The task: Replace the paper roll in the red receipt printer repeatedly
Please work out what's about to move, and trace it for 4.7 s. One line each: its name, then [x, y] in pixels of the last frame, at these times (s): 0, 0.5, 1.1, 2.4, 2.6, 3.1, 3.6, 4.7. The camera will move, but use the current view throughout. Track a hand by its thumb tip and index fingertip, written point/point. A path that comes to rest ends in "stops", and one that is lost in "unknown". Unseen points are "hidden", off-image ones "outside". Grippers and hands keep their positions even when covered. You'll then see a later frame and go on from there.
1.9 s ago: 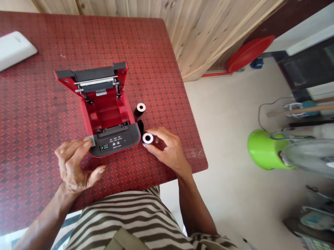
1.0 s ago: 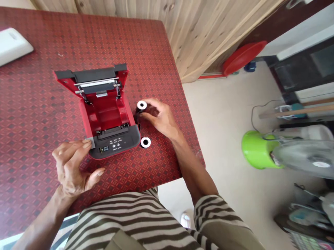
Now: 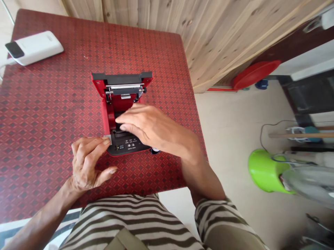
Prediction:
red and black receipt printer lid: [123, 83] [123, 83] [126, 108] [122, 84] stops
black paper roll with white end: [120, 118] [123, 119] hidden hidden hidden [126, 117] [120, 119] [156, 112]
right hand: [119, 125]/[117, 127] [126, 126]/[122, 131] [138, 139]/[127, 141] [154, 122]/[149, 123] [155, 122]/[150, 123] [144, 121]/[138, 119] [116, 111]/[114, 119] [162, 132]/[162, 123]

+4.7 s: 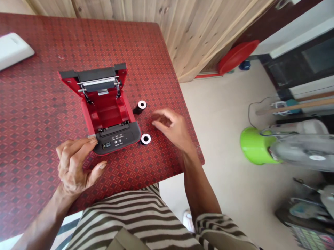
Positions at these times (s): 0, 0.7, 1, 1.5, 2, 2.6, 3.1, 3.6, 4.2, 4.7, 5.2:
red and black receipt printer lid: [95, 80] [95, 80] [95, 80] [95, 80] [95, 80] [95, 80] [95, 80] [95, 80] [106, 103] [107, 106] [96, 83]
black paper roll with white end: [146, 140] [132, 129] [104, 116] [105, 124] [104, 120] [107, 119] [103, 120] [107, 118] hidden hidden hidden
left hand: [105, 160]/[95, 144] [105, 162]/[95, 144] [105, 161]/[94, 143] [106, 161]/[94, 143] [103, 158]/[94, 143] [105, 157]/[94, 142] [103, 154]/[94, 142] [87, 136]/[68, 100] [108, 152]/[104, 110] [124, 159]/[115, 122] [99, 168]/[82, 143]
right hand: [150, 125]/[149, 117] [132, 138]/[118, 130] [107, 113]/[104, 118] [112, 131]/[95, 123] [109, 122]/[105, 123] [110, 114]/[109, 119] [103, 137]/[107, 135] [110, 132]/[110, 136] [117, 134]/[110, 138] [116, 135]/[109, 137] [146, 128]/[142, 134]

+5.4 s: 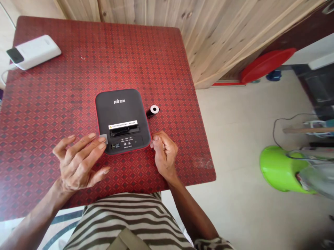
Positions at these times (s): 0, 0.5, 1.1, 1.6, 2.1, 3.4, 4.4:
black paper roll with white end: hidden hidden [121, 121] [115, 117] [115, 115] [155, 143] [155, 143]
left hand: [108, 165]/[104, 148] [110, 164]/[101, 141] [114, 166]/[105, 142] [111, 164]/[102, 146] [109, 163]/[102, 146] [108, 159]/[103, 141] [110, 164]/[101, 143]
right hand: [154, 136]/[151, 147] [152, 136]/[152, 148] [157, 133]/[151, 142] [116, 114]/[112, 115] [119, 118]/[114, 115] [151, 117]/[150, 108] unknown

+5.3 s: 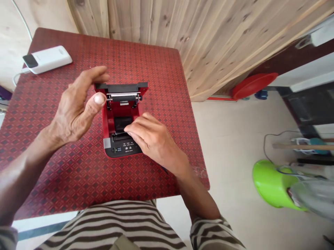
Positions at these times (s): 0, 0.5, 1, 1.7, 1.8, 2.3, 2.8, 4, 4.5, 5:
red and black receipt printer lid: [122, 92] [124, 114] [126, 114] [121, 92] stops
black paper roll with white end: [123, 124] hidden hidden hidden hidden hidden hidden [121, 125] [119, 123] [142, 117]
left hand: [101, 100]/[103, 70] [121, 164]/[124, 127] [130, 164]/[129, 129] [112, 161]/[111, 150] [112, 161]/[111, 149] [115, 162]/[111, 144] [120, 162]/[113, 144] [115, 162]/[109, 149] [111, 161]/[104, 145] [109, 159]/[102, 141]
right hand: [129, 131]/[125, 136] [131, 141]/[124, 142] [130, 141]/[123, 141] [157, 121]/[154, 122] [157, 121]/[154, 122] [158, 121]/[155, 121] [157, 121]/[154, 122] [127, 125]/[124, 126] [121, 115]/[117, 118] [141, 124]/[142, 115]

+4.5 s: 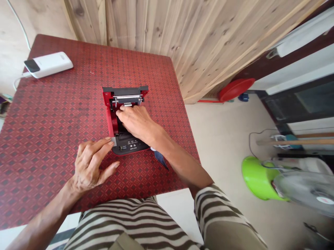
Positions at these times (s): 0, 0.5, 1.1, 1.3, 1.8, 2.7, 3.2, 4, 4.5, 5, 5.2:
red and black receipt printer lid: [126, 96] [126, 96] [126, 96] [126, 96] [126, 96] [126, 96] [126, 96] [129, 115] [128, 115] [126, 94] [126, 94]
black paper roll with white end: [123, 124] [148, 115] [157, 124] stops
black paper roll with white end: [153, 149] [153, 149] [153, 149] [153, 149] [157, 145] [123, 125] [126, 123] hidden hidden hidden hidden
left hand: [117, 159]/[112, 143] [114, 157]/[110, 140] [117, 155]/[116, 138] [117, 154]/[116, 137] [119, 156]/[116, 137] [119, 159]/[115, 137] [109, 140]/[98, 109] [130, 162]/[132, 128] [132, 157]/[135, 130] [108, 163]/[105, 141] [119, 164]/[116, 149]
right hand: [123, 117]/[119, 119] [145, 123]/[145, 115] [150, 130]/[152, 122] [159, 135]/[159, 123] [153, 149]/[154, 142] [126, 119]/[123, 123] [128, 134]/[124, 136] [133, 148]/[127, 145] [142, 146]/[137, 139] [163, 148]/[161, 144] [150, 145]/[149, 151]

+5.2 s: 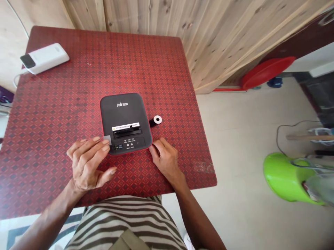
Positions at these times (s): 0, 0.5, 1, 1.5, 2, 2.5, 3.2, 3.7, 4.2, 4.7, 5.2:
black paper roll with white end: [157, 120] [157, 120] [157, 120] [157, 120] [157, 120] [157, 120] [159, 118] [119, 117] [119, 118] stops
black paper roll with white end: hidden hidden [123, 120] [119, 118] [120, 116] [156, 151] [152, 150] stops
left hand: [114, 165]/[108, 149] [117, 164]/[108, 141] [118, 164]/[108, 142] [115, 163]/[106, 144] [117, 161]/[107, 144] [119, 152]/[109, 140] [119, 151]/[110, 140] [118, 152]/[108, 140] stops
right hand: [152, 143]/[150, 149] [152, 142]/[150, 148] [154, 138]/[151, 137] [120, 115]/[117, 117] [124, 119]/[120, 115] [153, 156]/[153, 146] [156, 124]/[155, 116] [127, 115]/[121, 118] [124, 113]/[120, 118] [123, 130]/[126, 134] [127, 127]/[125, 132]

